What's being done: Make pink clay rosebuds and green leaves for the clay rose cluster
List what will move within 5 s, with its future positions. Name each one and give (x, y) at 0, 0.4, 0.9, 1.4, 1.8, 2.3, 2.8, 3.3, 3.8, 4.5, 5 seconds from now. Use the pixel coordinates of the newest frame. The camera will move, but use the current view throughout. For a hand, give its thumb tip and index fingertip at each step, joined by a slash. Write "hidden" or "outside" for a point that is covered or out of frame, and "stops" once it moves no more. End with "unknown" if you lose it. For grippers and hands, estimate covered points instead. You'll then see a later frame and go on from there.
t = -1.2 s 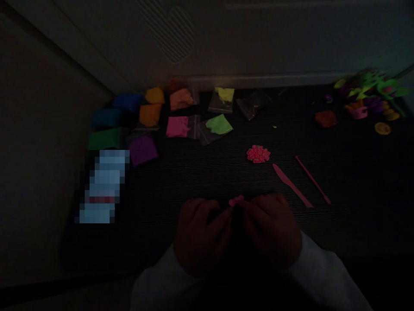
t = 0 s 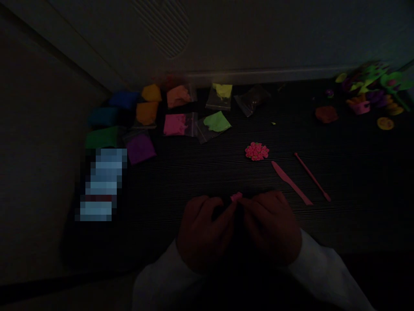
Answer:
small pink clay rosebud: (236, 197) (236, 196) (236, 196) (234, 198) (234, 215) (235, 246) (234, 252) (234, 248) (237, 252) (239, 261) (237, 264)
left hand: (228, 218)/(237, 202) (229, 219)/(237, 202) (223, 209)/(225, 201) (223, 210)/(223, 198) (233, 220)/(224, 192) (226, 252)/(222, 227) (227, 259)/(219, 228) (230, 258)/(219, 228) (235, 262)/(222, 228) (231, 269)/(236, 256) (230, 271)/(234, 263)
right hand: (246, 213)/(238, 201) (247, 205)/(241, 192) (244, 204)/(240, 189) (241, 200)/(238, 195) (244, 219)/(239, 212) (243, 252)/(239, 228) (243, 261)/(234, 253) (243, 261)/(236, 253) (243, 262)/(236, 256) (239, 276)/(234, 268) (243, 284)/(232, 270)

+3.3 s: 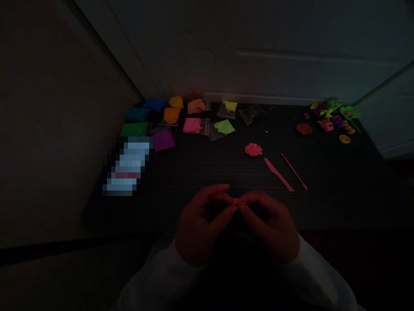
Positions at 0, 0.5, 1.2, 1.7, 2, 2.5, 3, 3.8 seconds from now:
small pink clay rosebud: (236, 201) (238, 203) (239, 209) (238, 209) (237, 210) (236, 212) (237, 211) (231, 212)
left hand: (232, 209)/(226, 187) (236, 210)/(228, 187) (233, 216)/(237, 208) (233, 216)/(236, 208) (232, 217)/(234, 210) (231, 218)/(233, 213) (230, 220)/(232, 215) (228, 215)/(227, 207)
right hand: (242, 209)/(237, 206) (241, 209)/(237, 207) (239, 216)/(235, 213) (242, 218)/(234, 211) (243, 220)/(233, 208) (241, 221)/(231, 213) (240, 221)/(229, 209) (239, 228)/(228, 207)

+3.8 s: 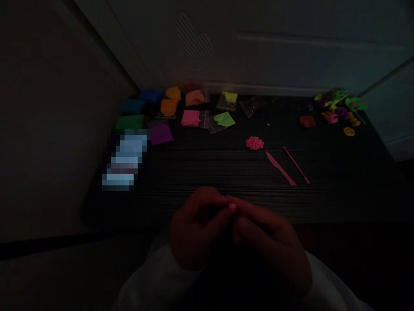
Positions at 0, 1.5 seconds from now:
left hand: (229, 210)/(228, 202) (243, 216)/(234, 208)
right hand: (240, 223)/(229, 201) (297, 165)/(296, 162)

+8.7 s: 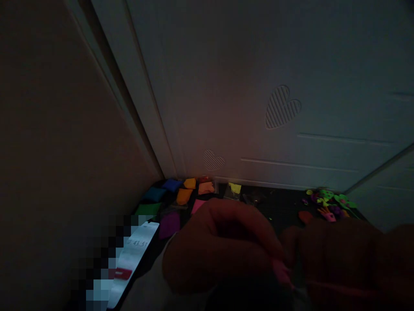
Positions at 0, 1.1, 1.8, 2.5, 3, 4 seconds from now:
small pink clay rosebud: (280, 270) (278, 268) (275, 250) (265, 207) (259, 200) (267, 210)
thin pink sculpting tool: hidden hidden hidden (348, 242) (345, 244) (336, 260)
left hand: (273, 265)/(284, 261) (274, 262)/(282, 254) (272, 247)/(273, 237) (257, 208)/(260, 202) (262, 208)/(253, 199) (264, 219)/(256, 212)

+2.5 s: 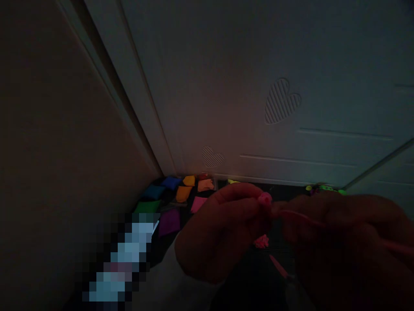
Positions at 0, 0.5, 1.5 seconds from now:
small pink clay rosebud: (265, 200) (259, 193) (267, 203)
thin pink sculpting tool: (353, 233) (349, 234) (340, 251)
left hand: (257, 202)/(260, 195) (262, 201)/(253, 192) (264, 212)/(256, 204)

